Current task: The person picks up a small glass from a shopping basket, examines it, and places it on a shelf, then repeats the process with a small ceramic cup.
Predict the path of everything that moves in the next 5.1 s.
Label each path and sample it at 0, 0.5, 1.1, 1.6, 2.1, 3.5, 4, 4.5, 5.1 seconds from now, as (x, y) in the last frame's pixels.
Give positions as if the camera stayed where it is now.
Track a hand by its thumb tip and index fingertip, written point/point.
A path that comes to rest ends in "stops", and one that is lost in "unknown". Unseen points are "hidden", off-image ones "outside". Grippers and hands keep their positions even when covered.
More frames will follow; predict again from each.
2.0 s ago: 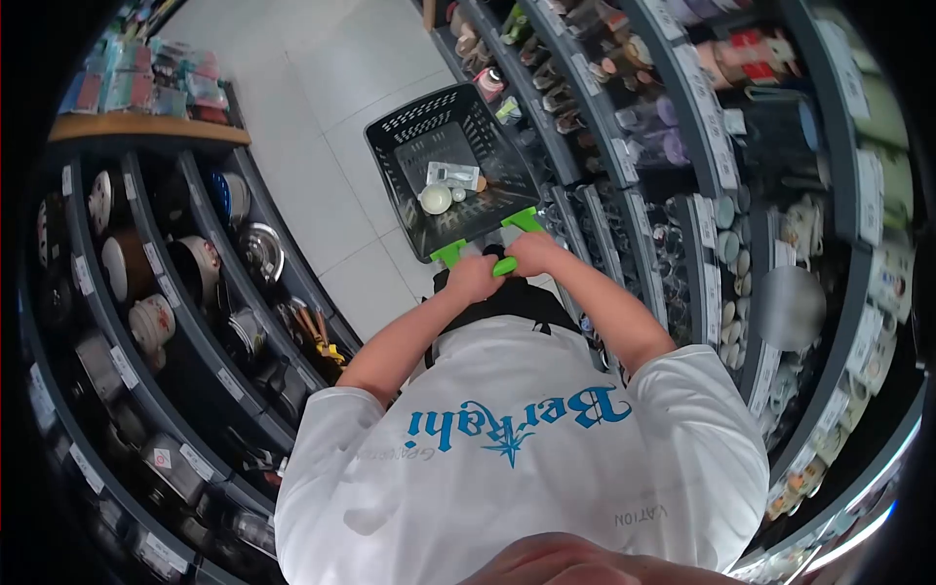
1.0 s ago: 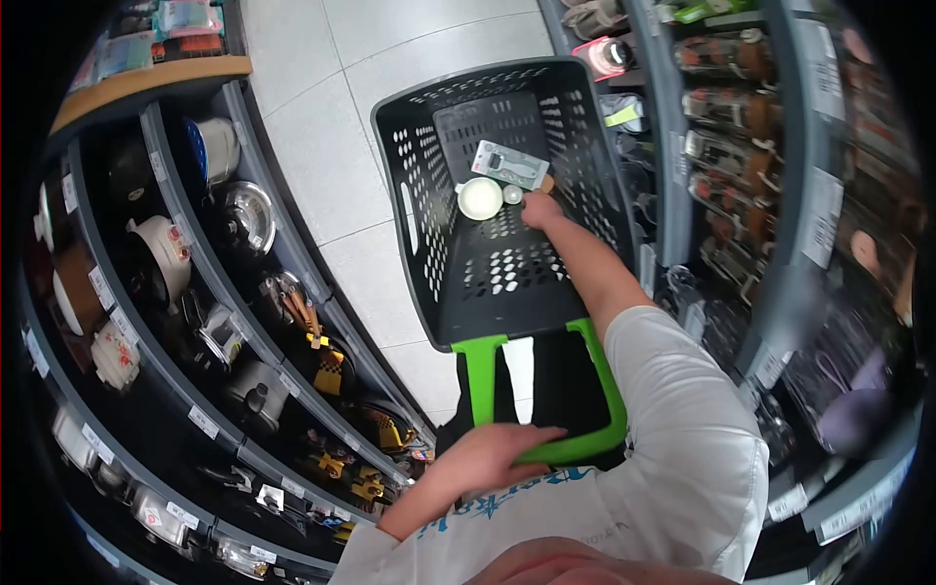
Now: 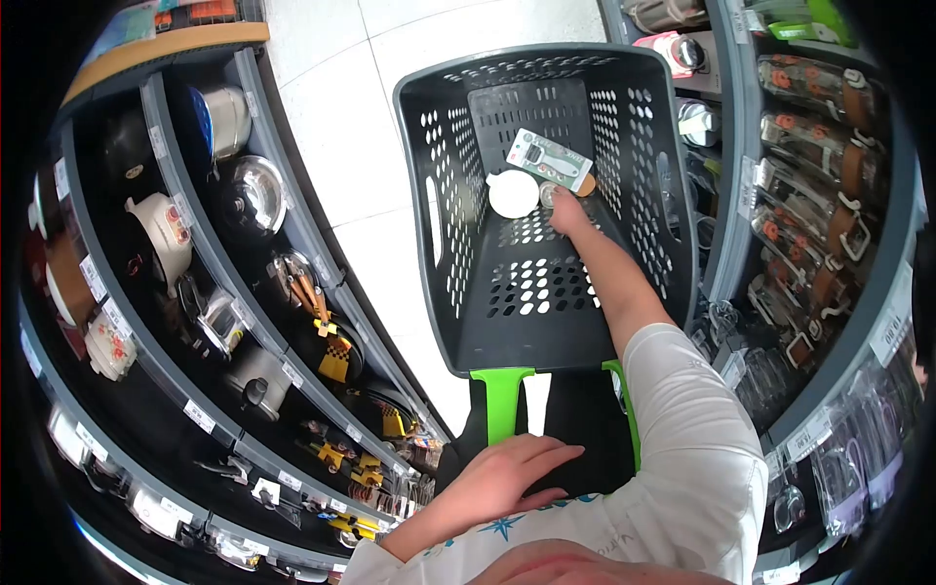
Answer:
small clear glass: (551, 215) (563, 219) outside hidden outside outside stops
left hand: (561, 493)/(581, 449) (477, 506)/(478, 485) outside unknown
right hand: (555, 216)/(553, 198) (585, 235)/(568, 215) outside unknown

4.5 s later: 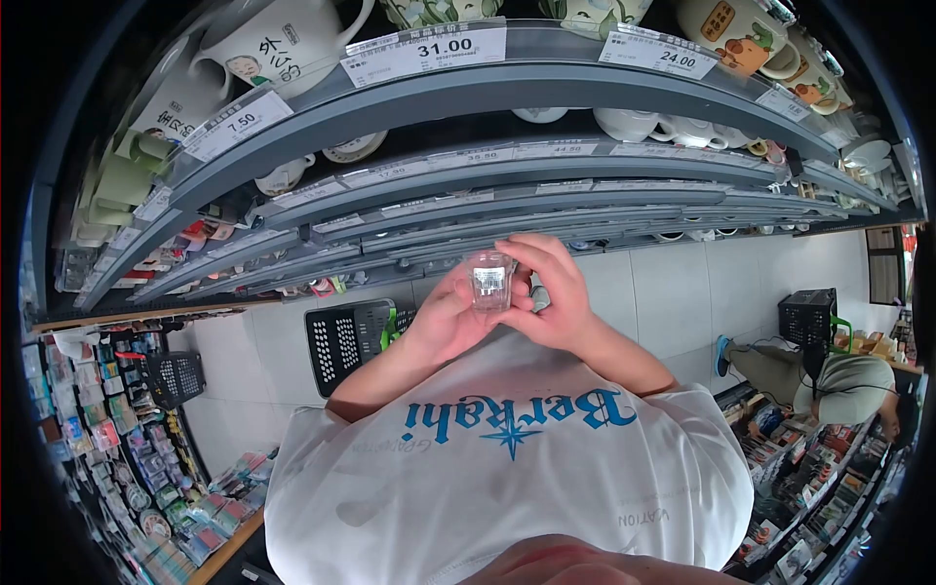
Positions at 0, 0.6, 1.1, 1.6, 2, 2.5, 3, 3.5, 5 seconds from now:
small clear glass: (491, 282) (501, 280) (502, 275) (515, 274) (520, 271) (524, 269) (533, 271) (536, 269) (544, 268)
left hand: (456, 287)/(512, 259) (476, 283)/(522, 256) (480, 297)/(517, 253) (491, 284)/(533, 264) (497, 281)/(538, 263) (504, 284)/(538, 254) (512, 284)/(548, 252) (513, 282)/(551, 251) (522, 285)/(566, 258)
right hand: (492, 319)/(505, 245) (506, 312)/(514, 254) (512, 300)/(514, 245) (535, 287)/(524, 248) (539, 283)/(530, 244) (528, 287)/(525, 244) (546, 289)/(540, 245) stops

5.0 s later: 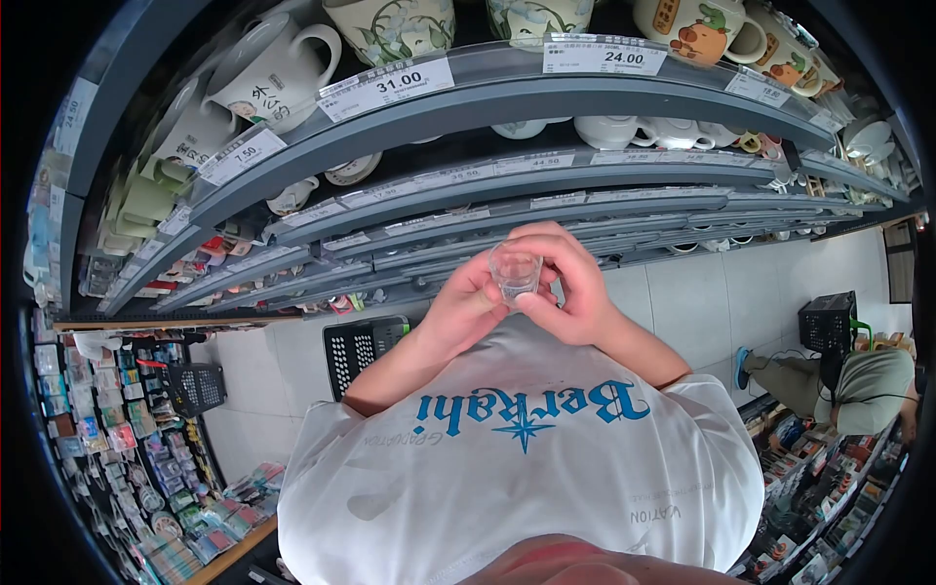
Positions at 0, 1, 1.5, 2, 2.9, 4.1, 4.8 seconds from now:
small clear glass: (516, 275) (529, 252) (550, 264) (585, 285) (509, 385) (598, 272) (583, 190)
left hand: (490, 290)/(541, 266) (521, 274)/(532, 233) (547, 283)/(546, 245) (577, 289)/(583, 267) (515, 394)/(511, 364) (565, 355)/(550, 318) (568, 347)/(563, 328)
right hand: (520, 297)/(514, 249) (532, 285)/(539, 219) (572, 285)/(568, 275) (605, 288)/(607, 276) (529, 395)/(523, 389) (610, 297)/(605, 290) (579, 192)/(575, 185)

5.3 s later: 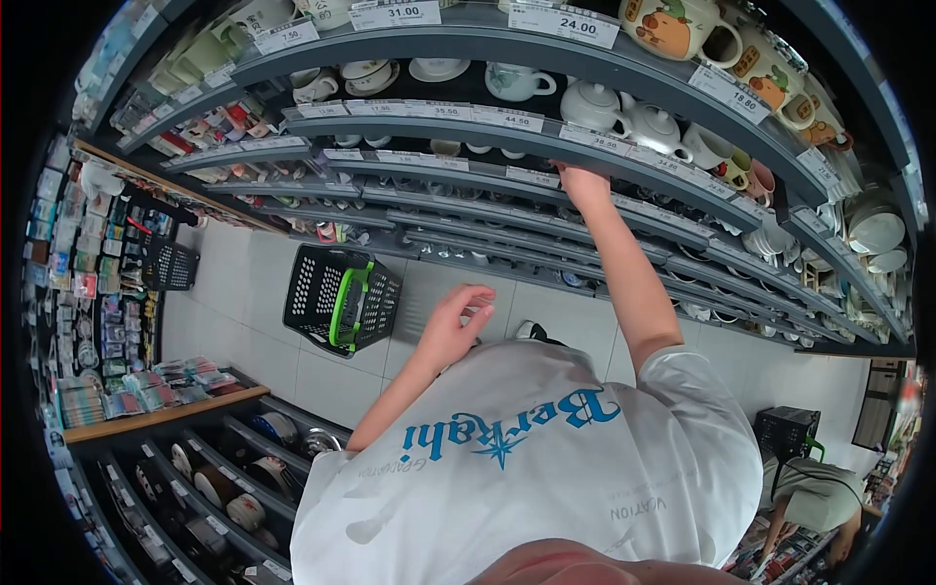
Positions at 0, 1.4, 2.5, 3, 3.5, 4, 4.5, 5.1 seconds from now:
left hand: (489, 311)/(492, 295) (501, 305)/(500, 303) (347, 333)/(322, 315) (348, 318)/(341, 307) (354, 322)/(348, 315) (362, 318)/(364, 311) (357, 302)/(353, 296) (353, 314)/(348, 309)
right hand: (556, 155)/(556, 150) (518, 299)/(521, 295) (397, 345)/(406, 343) (368, 356)/(378, 354) (351, 340)/(364, 339) (328, 305)/(341, 303) (345, 300)/(353, 293) (332, 313)/(339, 307)

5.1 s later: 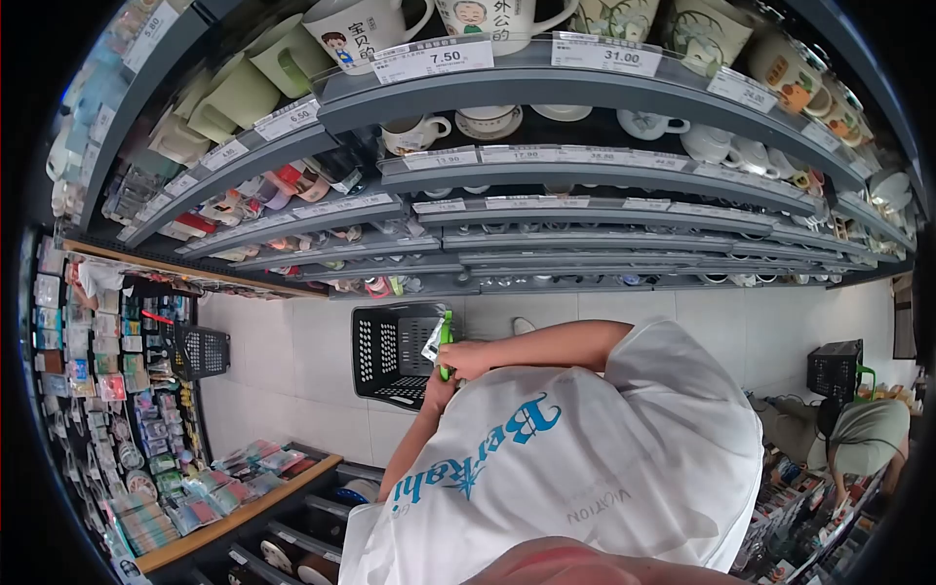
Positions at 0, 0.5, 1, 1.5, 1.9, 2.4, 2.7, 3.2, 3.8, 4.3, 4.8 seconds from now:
black wheeled shopping basket with green handle: (402, 352) (414, 362) (430, 367) (435, 367) (427, 365) (413, 374) (405, 378) (390, 379) (367, 369) (346, 360) (327, 363)
left hand: (459, 371)/(448, 367) (472, 380)/(461, 373) (498, 382)/(486, 375) (503, 376)/(494, 380) (507, 378)/(498, 379) (510, 374)/(503, 376) (506, 374)/(501, 376) (485, 370)/(481, 372) (458, 379)/(457, 378) (428, 381)/(429, 384) (407, 376)/(409, 381)
right hand: (447, 378)/(450, 369) (466, 383)/(448, 379) (489, 376)/(488, 374) (499, 373)/(493, 369) (503, 374)/(496, 369) (506, 363)/(507, 359) (505, 361)/(504, 358) (484, 358)/(482, 354) (458, 367)/(459, 363) (423, 371)/(426, 368) (395, 368)/(398, 364)

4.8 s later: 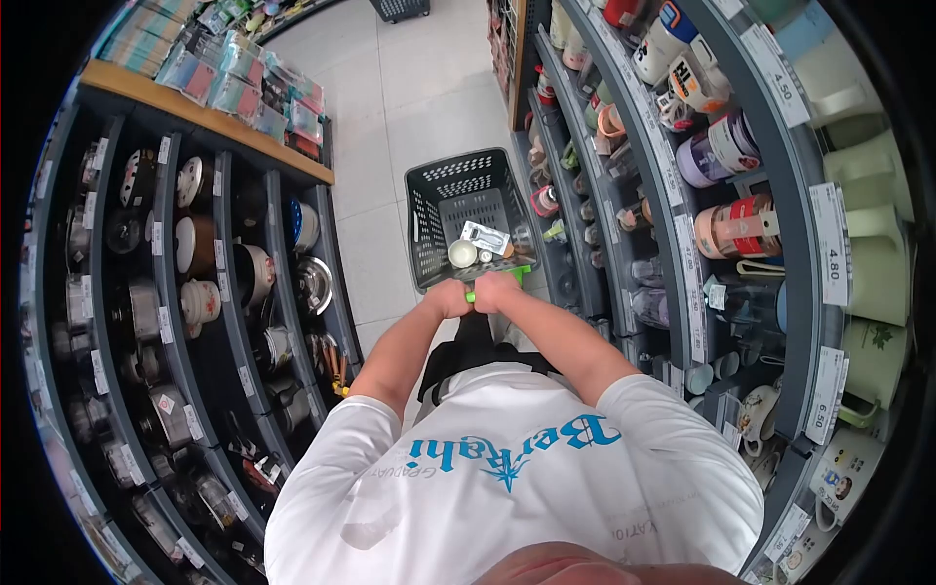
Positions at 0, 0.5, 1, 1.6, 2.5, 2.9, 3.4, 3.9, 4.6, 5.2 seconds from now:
black wheeled shopping basket with green handle: (469, 219) (458, 196) (450, 170) (446, 142) (441, 112) (437, 101) (429, 87) (427, 83) (430, 98) (431, 106)
left hand: (473, 306)/(465, 303) (469, 278)/(465, 277) (462, 250)/(457, 248) (453, 215)/(448, 216) (437, 184)/(430, 185) (435, 169)/(431, 170) (428, 147)/(425, 150) (429, 138)/(428, 140) (432, 164)/(433, 167) (433, 178)/(435, 179)
right hand: (484, 302)/(486, 297) (481, 273)/(487, 270) (472, 243)/(479, 242) (463, 206)/(469, 206) (445, 173)/(449, 175) (445, 159)/(449, 161) (439, 142)/(444, 144) (442, 136)/(447, 137) (446, 166)/(450, 167) (448, 181)/(451, 179)

